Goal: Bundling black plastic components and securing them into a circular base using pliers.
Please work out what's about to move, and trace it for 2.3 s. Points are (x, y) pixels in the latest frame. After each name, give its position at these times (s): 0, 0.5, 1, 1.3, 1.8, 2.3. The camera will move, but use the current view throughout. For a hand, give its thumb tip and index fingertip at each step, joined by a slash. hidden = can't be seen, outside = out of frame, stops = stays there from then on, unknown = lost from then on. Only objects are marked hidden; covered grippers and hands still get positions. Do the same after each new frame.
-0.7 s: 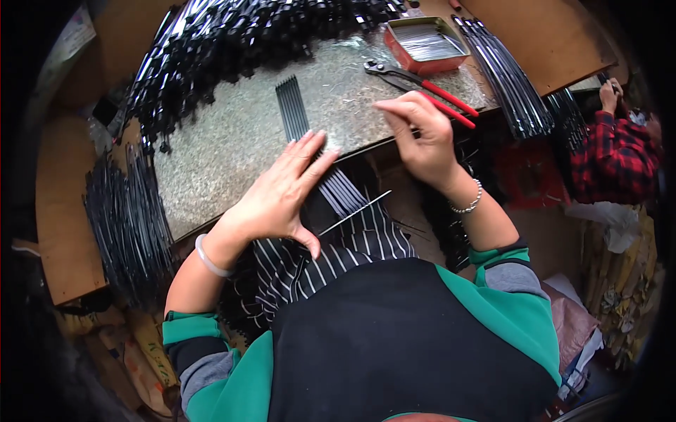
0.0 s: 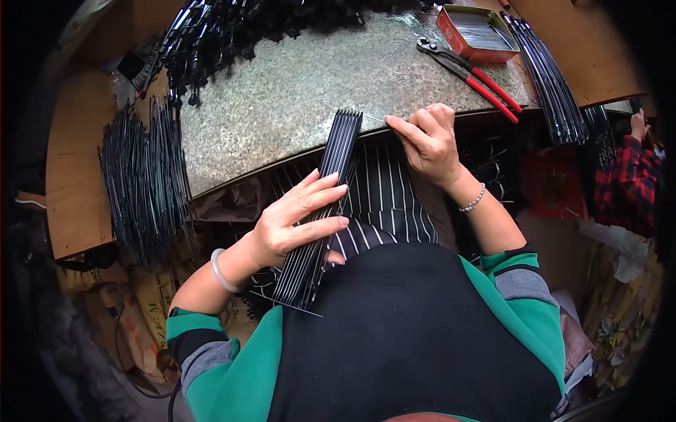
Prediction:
thin metal wire pin: (378, 118) (372, 117) (372, 119) (364, 120) (361, 126) (354, 119)
right hand: (400, 130)/(391, 120) (398, 129)/(388, 119) (397, 130)/(388, 121) (393, 134)/(380, 122) (389, 138)/(376, 126) (390, 138)/(369, 123)

